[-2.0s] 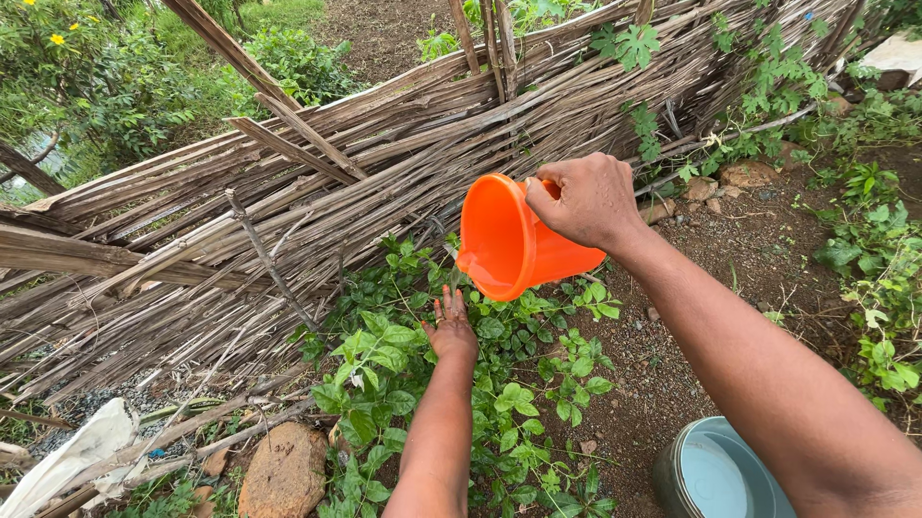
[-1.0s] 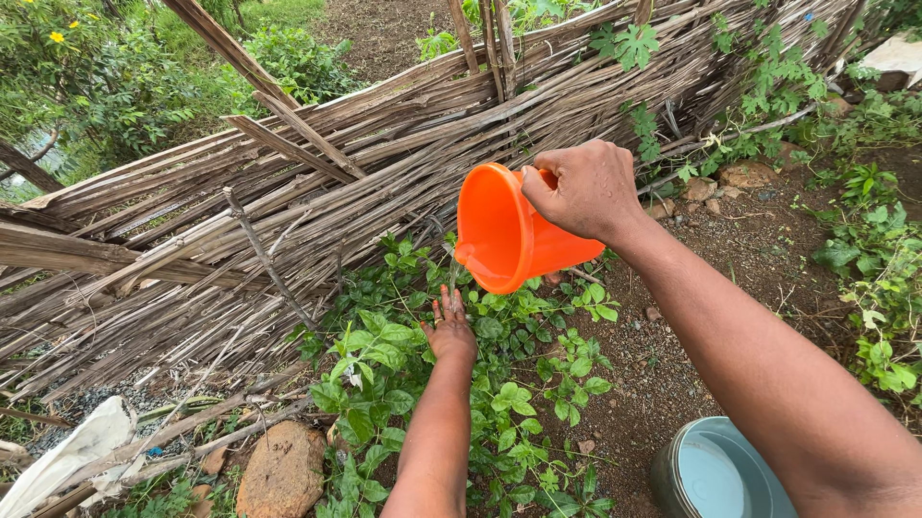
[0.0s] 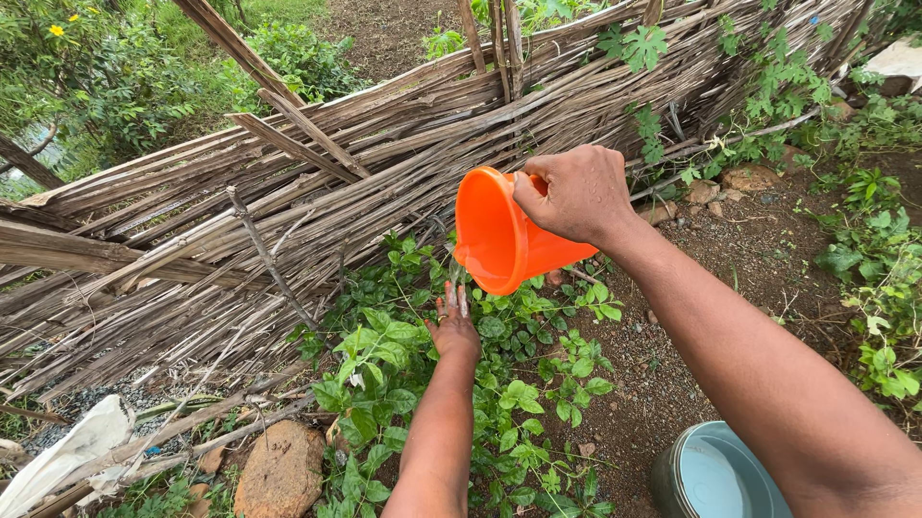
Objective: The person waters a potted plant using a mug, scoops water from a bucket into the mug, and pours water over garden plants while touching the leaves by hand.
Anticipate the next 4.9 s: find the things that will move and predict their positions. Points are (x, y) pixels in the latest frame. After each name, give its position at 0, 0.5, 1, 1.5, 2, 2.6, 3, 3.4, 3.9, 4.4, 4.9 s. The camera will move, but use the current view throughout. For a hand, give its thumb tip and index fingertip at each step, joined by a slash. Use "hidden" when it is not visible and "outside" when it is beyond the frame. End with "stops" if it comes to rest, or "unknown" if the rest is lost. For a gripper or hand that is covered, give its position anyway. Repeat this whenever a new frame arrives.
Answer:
orange plastic mug: (521, 232) (520, 228) (519, 227) (515, 228) (510, 231) (499, 229) (498, 229) (496, 227) (484, 227) (475, 226) (474, 216)
left hand: (460, 331)/(461, 290) (465, 334)/(459, 286) (464, 334)/(460, 287) (464, 338)/(461, 291) (467, 344)/(462, 290) (469, 351)/(464, 290) (469, 350)/(462, 288) (469, 351)/(461, 289) (466, 352)/(463, 292) (463, 354)/(461, 293) (458, 354)/(456, 293)
right hand: (519, 177)/(538, 186) (519, 172)/(536, 180) (518, 171)/(537, 181) (514, 176)/(528, 179) (508, 180)/(523, 184) (495, 186)/(517, 190) (493, 187)/(515, 191) (491, 188)/(514, 196) (479, 199)/(501, 205) (469, 206)/(492, 215) (462, 213)/(487, 223)

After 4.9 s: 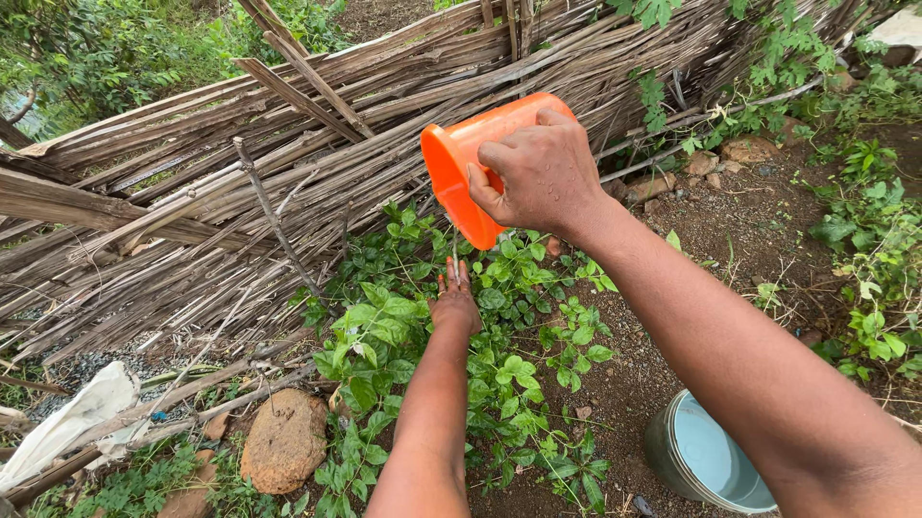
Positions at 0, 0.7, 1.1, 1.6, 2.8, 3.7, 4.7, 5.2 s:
orange plastic mug: (493, 170) (522, 214) (589, 272) (719, 366) (899, 439) (811, 392) (715, 451) (703, 447)
left hand: (462, 320)/(459, 260) (444, 338)/(428, 292) (435, 358)/(425, 320) (480, 395)/(483, 369) (760, 442)/(751, 409) (765, 429)/(743, 388) (689, 472)/(665, 432) (664, 459)/(649, 425)
right hand: (479, 167)/(505, 177) (548, 198)/(566, 217) (648, 245)/(654, 276) (811, 349)/(804, 386) outside (841, 394)/(844, 414) (726, 464)/(727, 461) (701, 466)/(701, 458)

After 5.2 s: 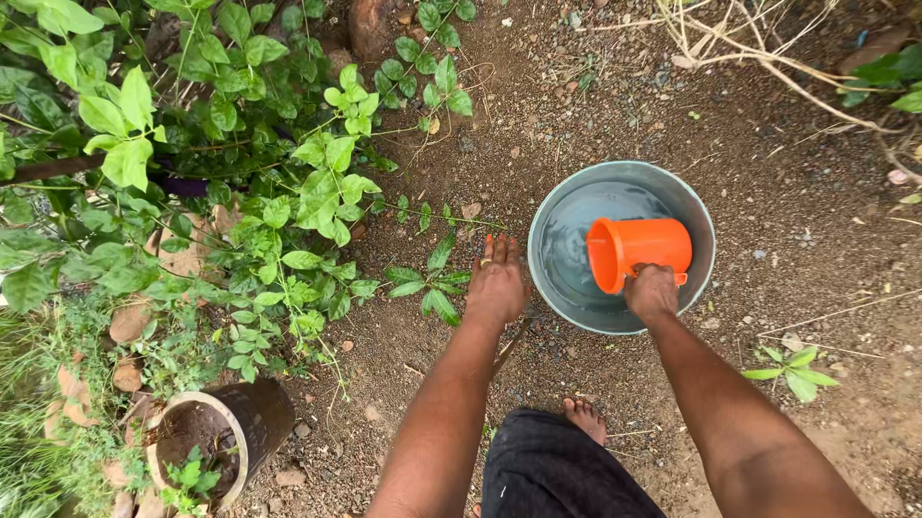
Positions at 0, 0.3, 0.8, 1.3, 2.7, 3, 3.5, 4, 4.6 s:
orange plastic mug: (638, 253) (628, 253) (609, 257) (594, 265) (169, 289) outside outside outside outside
left hand: (516, 288)/(509, 240) (527, 278)/(519, 233) (519, 280)/(517, 236) (512, 278)/(514, 242) (203, 372)/(195, 319) outside outside outside outside
right hand: (625, 279)/(633, 268) (618, 272)/(625, 265) (600, 275)/(608, 270) (613, 278)/(618, 277) (370, 311)/(337, 287) outside outside unknown

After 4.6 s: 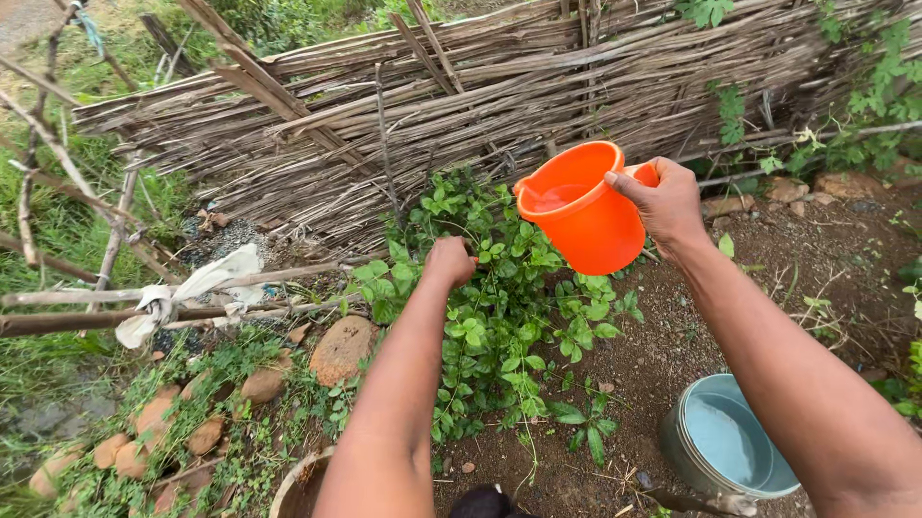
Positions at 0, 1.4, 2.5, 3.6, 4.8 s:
orange plastic mug: (585, 209) (506, 172) (536, 116) (560, 102) (552, 97)
left hand: (477, 259)/(469, 247) (465, 267)/(483, 227) (485, 242)/(504, 210) (491, 230)/(510, 200) (496, 233)/(509, 202)
right hand: (611, 175)/(626, 180) (520, 154)/(546, 162) (550, 91)/(573, 94) (567, 77)/(594, 78) (554, 72)/(583, 70)

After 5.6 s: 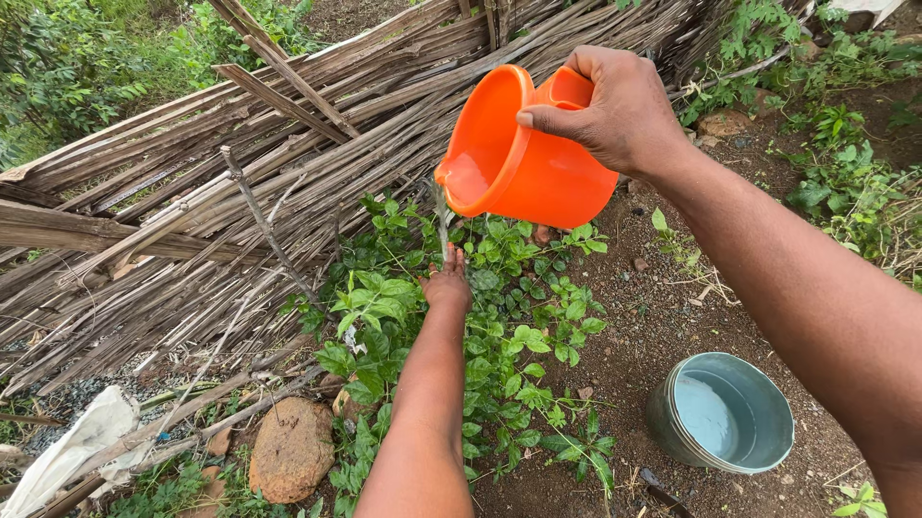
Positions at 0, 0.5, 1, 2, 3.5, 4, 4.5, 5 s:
orange plastic mug: (529, 150) (525, 143) (525, 135) (513, 129) (511, 124) (512, 122) (511, 125) (513, 115)
left hand: (453, 286)/(459, 249) (455, 283)/(458, 248) (454, 284)/(457, 246) (452, 271)/(456, 238) (445, 266)/(453, 234) (445, 265)/(452, 233) (450, 257)/(455, 224) (456, 231)/(461, 199)
right hand: (529, 117)/(564, 103) (525, 111)/(563, 90) (520, 105)/(564, 80) (500, 103)/(539, 66) (493, 105)/(533, 63) (493, 106)/(531, 59) (493, 110)/(533, 74) (497, 100)/(533, 64)

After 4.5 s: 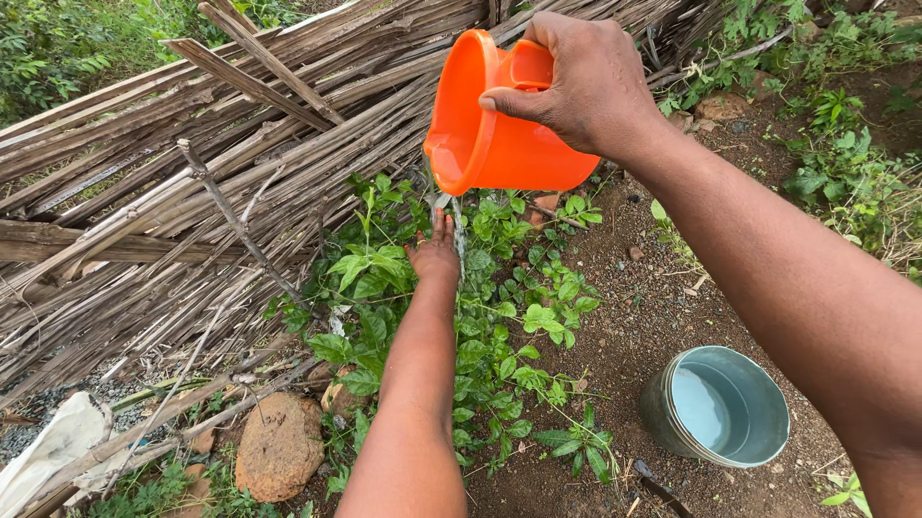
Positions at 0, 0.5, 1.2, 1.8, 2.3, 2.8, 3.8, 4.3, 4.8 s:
orange plastic mug: (511, 118) (513, 106) (524, 142) (533, 160) (526, 191) (520, 213) (500, 161) (491, 152) (486, 135)
left hand: (443, 252)/(448, 217) (449, 224)/(453, 190) (441, 196)/(442, 158) (438, 212)/(441, 174) (426, 248)/(451, 226) (421, 286)/(443, 252) (435, 303)/(445, 256) (439, 287)/(449, 249) (443, 288)/(454, 257)
right hand: (492, 100)/(536, 60) (496, 89)/(535, 49) (539, 128)/(570, 130) (552, 147)/(579, 150) (545, 177)/(574, 176) (528, 200)/(572, 193) (489, 164)/(543, 132) (479, 153)/(531, 116) (473, 139)/(524, 99)

